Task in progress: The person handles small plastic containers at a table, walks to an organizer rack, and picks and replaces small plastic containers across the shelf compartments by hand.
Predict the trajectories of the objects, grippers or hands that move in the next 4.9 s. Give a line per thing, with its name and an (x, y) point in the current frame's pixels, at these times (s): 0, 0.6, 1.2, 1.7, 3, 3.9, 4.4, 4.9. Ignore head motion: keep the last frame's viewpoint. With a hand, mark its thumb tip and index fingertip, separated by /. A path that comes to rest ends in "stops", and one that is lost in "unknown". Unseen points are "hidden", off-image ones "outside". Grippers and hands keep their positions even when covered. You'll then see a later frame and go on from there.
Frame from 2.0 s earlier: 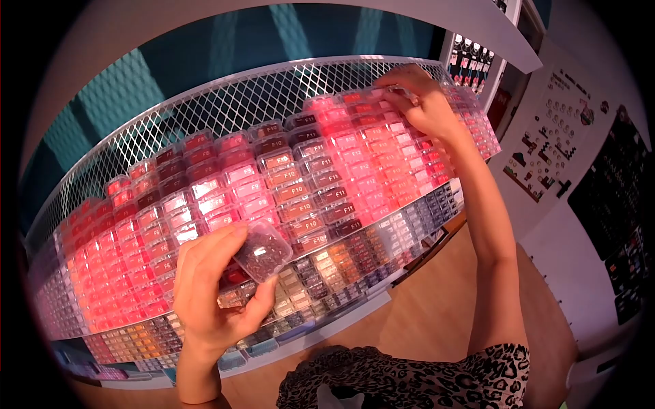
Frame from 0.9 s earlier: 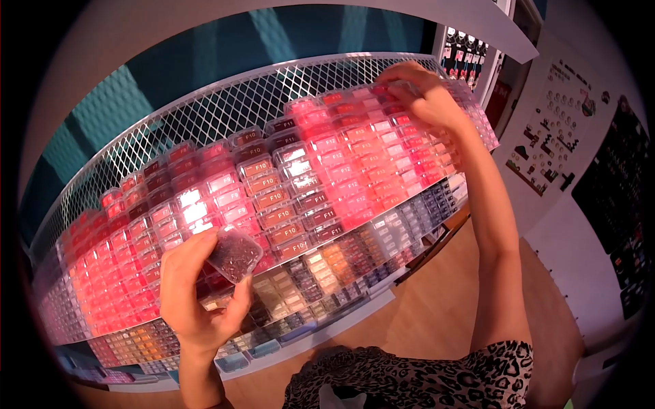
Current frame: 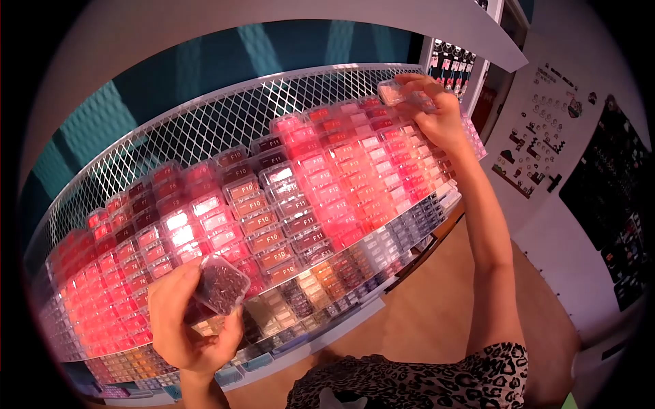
clear box of dark brown beads (F11): (220, 285) (191, 285) (140, 268) (142, 267) (234, 136) (261, 127) (265, 128) (270, 129)
clear box of pale peach beads: (393, 93) (410, 78) (389, 99) stops
clear box of peach beads (F17): hidden hidden (411, 95) (403, 97) (405, 84) (411, 81) (421, 100) (405, 145)
left hand: (230, 303)/(190, 270) (199, 303)/(151, 270) (147, 289)/(117, 265) (147, 286)/(119, 262) (226, 154)/(209, 120) (258, 136)/(254, 120) (402, 142)/(361, 93) (398, 168)/(387, 129)
right hand: (401, 108)/(404, 90) (411, 91)/(400, 80) (412, 100)/(409, 89) (404, 99)/(397, 91) (413, 85)/(409, 77) (418, 87)/(413, 77) (431, 116)/(433, 94) (418, 157)/(420, 124)

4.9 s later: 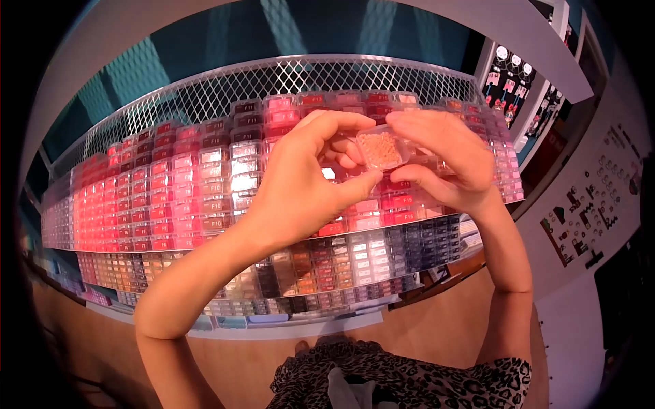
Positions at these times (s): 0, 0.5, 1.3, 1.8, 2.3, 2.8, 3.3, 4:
clear box of peach beads (F17): (381, 149) (370, 151) (369, 158) (371, 159) (369, 161) (359, 164) (358, 167) hidden
clear box of peach beads (F17): hidden (436, 113) (438, 112) (440, 123) (432, 123) (367, 148) (358, 147) (361, 152)
left hand: (369, 176)/(367, 127) (355, 179)/(357, 132) (350, 185)/(355, 134) (356, 186)/(360, 134) (350, 187)/(360, 131) (371, 175)/(361, 128) (359, 172)/(352, 127) (367, 181)/(356, 130)
right hand: (395, 168)/(398, 126) (462, 106)/(449, 91) (448, 129)/(447, 109) (450, 137)/(448, 104) (448, 130)/(438, 108) (394, 171)/(386, 146) (441, 137)/(436, 116) (449, 139)/(454, 117)

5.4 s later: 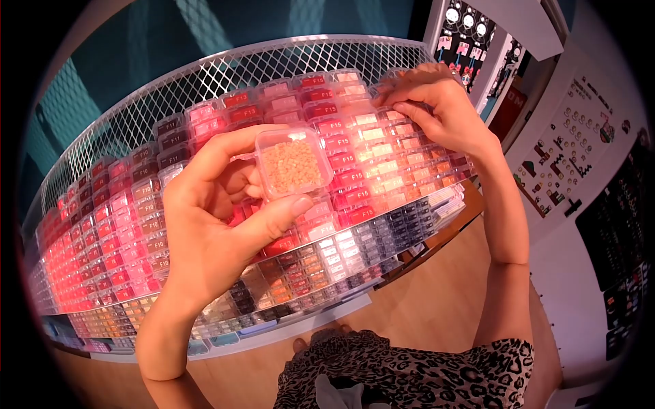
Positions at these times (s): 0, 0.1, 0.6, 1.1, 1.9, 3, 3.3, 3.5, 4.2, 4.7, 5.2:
clear box of peach beads (F17): hidden hidden hidden hidden hidden hidden hidden hidden (298, 164) (288, 150) (292, 156)
clear box of peach beads (F17): (292, 163) (292, 162) (294, 163) (295, 167) (295, 172) (257, 157) (268, 147) (272, 148) (287, 132) (317, 95) (305, 114)
clear box of orange beads: (391, 95) (390, 95) (409, 93) (404, 91) (418, 110) hidden hidden hidden hidden hidden hidden
left hand: (304, 201)/(279, 127) (300, 203)/(278, 126) (301, 206)/(280, 128) (300, 211)/(278, 131) (303, 215)/(278, 132) (276, 188)/(251, 122) (289, 185)/(257, 109) (289, 186)/(256, 109) (285, 184)/(264, 117) (287, 191)/(266, 114) (271, 165)/(273, 125)
right hand: (400, 105)/(392, 103) (406, 101)/(397, 99) (436, 92)/(431, 80) (433, 102)/(422, 85) (419, 123)/(416, 121) (416, 156)/(414, 128) (417, 131)/(416, 119) (370, 151)/(365, 94) (317, 139)/(300, 104) (354, 92)/(324, 80) (323, 107)/(310, 108)

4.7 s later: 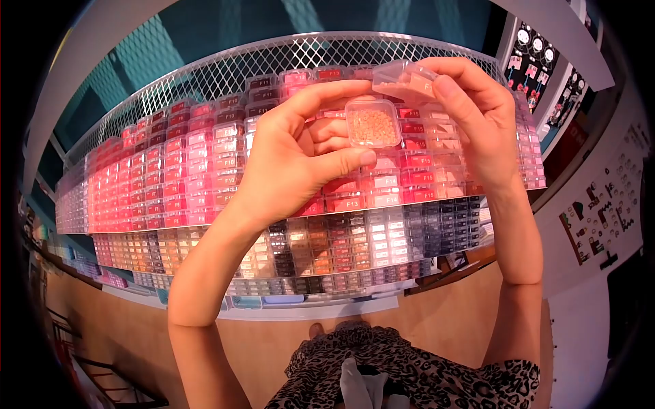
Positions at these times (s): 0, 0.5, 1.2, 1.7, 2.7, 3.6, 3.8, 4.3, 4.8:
clear box of peach beads (F17): (372, 124) (375, 129) (369, 127) (384, 154) (470, 84) (455, 90) stops
clear box of peach beads (F17): (405, 82) (393, 96) (376, 110) (393, 144) (473, 69) (453, 79) stops
left hand: (370, 152)/(362, 87) (365, 124)/(366, 97) (375, 143)/(358, 92) (379, 183)/(367, 115) (385, 188)/(389, 134) (380, 180)/(389, 137) (385, 181)/(391, 140) (380, 179)/(390, 142) (377, 178)/(388, 142)
right hand: (438, 82)/(416, 68) (413, 89)/(401, 89) (392, 152)/(396, 109) (406, 172)/(400, 150) (485, 92)/(488, 58) (486, 97)/(480, 72) (488, 99)/(485, 78) (482, 82)/(476, 72) (504, 99)/(500, 84)

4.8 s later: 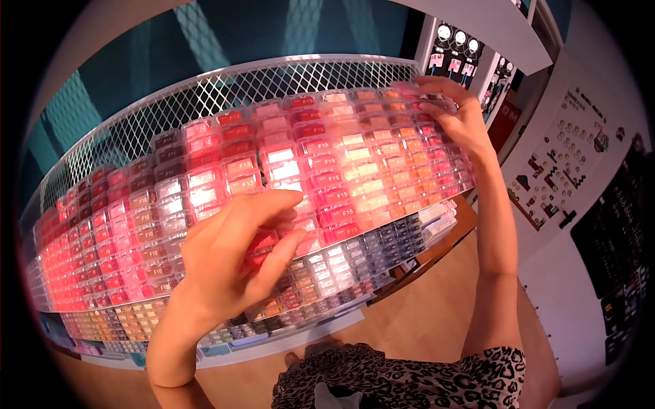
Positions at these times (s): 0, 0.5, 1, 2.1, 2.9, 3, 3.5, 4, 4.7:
clear box of dusty pink beads: hidden hidden hidden (434, 88) (427, 92) (428, 92) (440, 96) (446, 99) (455, 92)
right hand: (425, 104)/(420, 89) (409, 82)/(403, 83) (421, 85)/(409, 82) (442, 91)/(435, 82) (429, 89)/(419, 88) (434, 88)/(426, 84) (444, 101)/(442, 96) (467, 97)/(467, 89) (474, 94)/(479, 94)

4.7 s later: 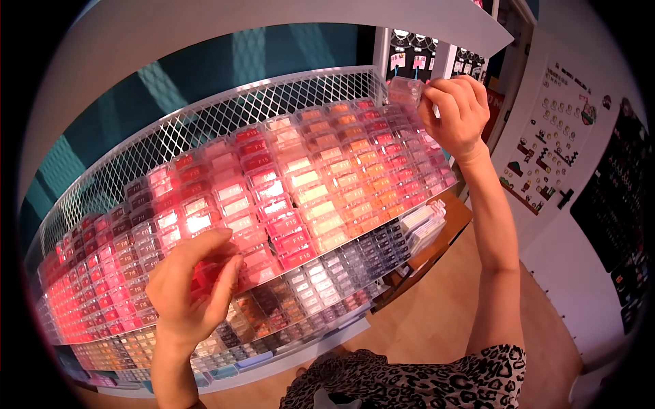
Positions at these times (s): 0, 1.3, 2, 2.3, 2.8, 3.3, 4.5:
clear box of dusty pink beads: (405, 93) (365, 285) (367, 275) (371, 271) (359, 275) (364, 296) (397, 96)
left hand: (233, 257)/(221, 235) (386, 302)/(371, 259) (389, 292)/(366, 252) (394, 286)/(370, 247) (381, 291)/(354, 244) (379, 300)/(362, 246) (350, 328)/(348, 300)
right hand: (428, 91)/(430, 90) (431, 219)/(426, 214) (429, 130)/(417, 124) (409, 116)/(392, 102) (414, 146)/(399, 122) (387, 280)/(377, 271) (406, 100)/(396, 85)

